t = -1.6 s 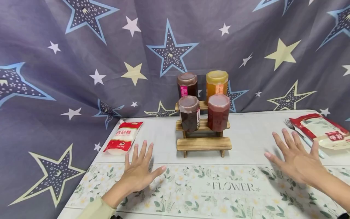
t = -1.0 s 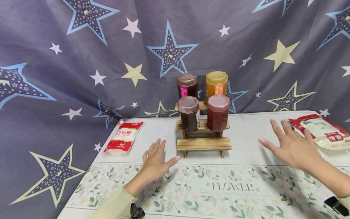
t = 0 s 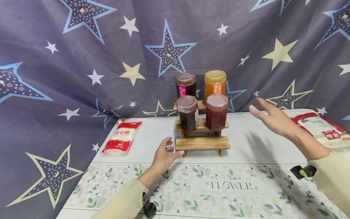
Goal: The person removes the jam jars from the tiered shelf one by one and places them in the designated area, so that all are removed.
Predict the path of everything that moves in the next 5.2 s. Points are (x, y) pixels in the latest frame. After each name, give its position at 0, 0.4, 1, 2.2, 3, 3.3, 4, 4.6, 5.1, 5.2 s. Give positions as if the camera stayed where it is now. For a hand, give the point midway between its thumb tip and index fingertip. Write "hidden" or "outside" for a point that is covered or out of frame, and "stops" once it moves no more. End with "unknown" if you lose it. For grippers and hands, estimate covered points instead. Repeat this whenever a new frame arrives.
yellow jam jar: (215, 85) (215, 85) (215, 85) (215, 85) (222, 82) (241, 83) (259, 100) (254, 116) (251, 123) (251, 123)
right hand: (249, 102) (243, 92) (233, 83) (208, 78) (216, 75) (236, 72) (254, 90) (248, 105) (246, 112) (245, 113)

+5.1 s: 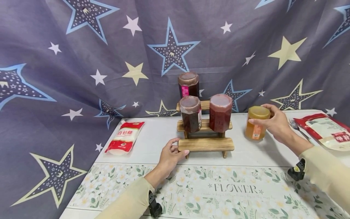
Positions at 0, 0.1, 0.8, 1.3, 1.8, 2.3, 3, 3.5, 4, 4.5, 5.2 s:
dark jam jar with pink label: (189, 86) (189, 86) (189, 86) (189, 86) (189, 86) (189, 86) (189, 86) (189, 86) (189, 86) (189, 86) (195, 81)
right hand: (251, 112) (250, 113) (251, 116) (253, 108) (243, 88) (220, 78) (198, 76) (187, 76) (181, 82) (181, 82) (186, 75)

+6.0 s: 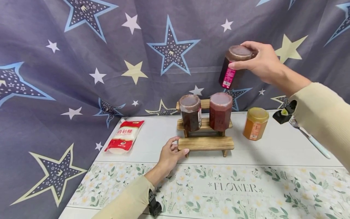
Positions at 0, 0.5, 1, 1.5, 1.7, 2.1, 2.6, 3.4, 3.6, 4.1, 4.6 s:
dark jam jar with pink label: (235, 68) (258, 75) (283, 89) (290, 106) (286, 112) (283, 119) (282, 122) (284, 121) stops
right hand: (228, 59) (254, 66) (278, 78) (286, 95) (279, 105) (276, 112) (273, 117) (277, 111) (281, 98) (268, 94) (242, 98)

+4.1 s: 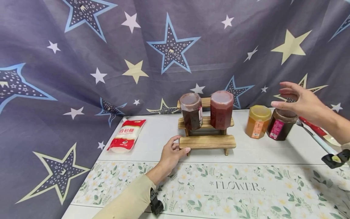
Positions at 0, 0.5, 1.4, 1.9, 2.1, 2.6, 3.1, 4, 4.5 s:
red jam jar: (221, 110) (221, 110) (221, 110) (221, 110) (222, 110) (224, 110) (243, 107) (269, 127) (269, 140)
right hand: (270, 92) (244, 97) (219, 98) (214, 101) (214, 101) (218, 99) (236, 96) (263, 118) (266, 128)

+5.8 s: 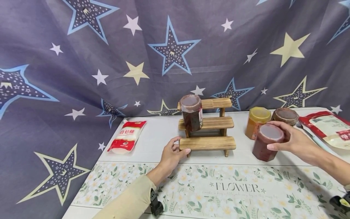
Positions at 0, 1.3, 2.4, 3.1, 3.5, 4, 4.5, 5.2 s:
dark jam jar with white label: (192, 113) (192, 113) (192, 113) (192, 113) (192, 113) (203, 109) (229, 100) (288, 97)
right hand: (264, 133) (223, 117) (185, 103) (184, 104) (184, 103) (196, 98) (223, 89) (284, 86)

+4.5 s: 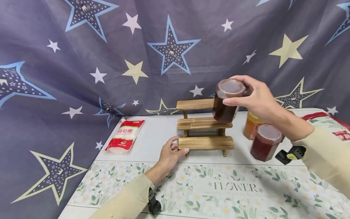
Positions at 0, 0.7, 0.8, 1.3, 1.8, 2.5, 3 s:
dark jam jar with white label: (228, 101) (286, 99) (293, 101) (306, 114) (304, 127) (296, 142) (295, 142)
right hand: (222, 90) (283, 88) (289, 90) (303, 103) (299, 116) (293, 129) (293, 130)

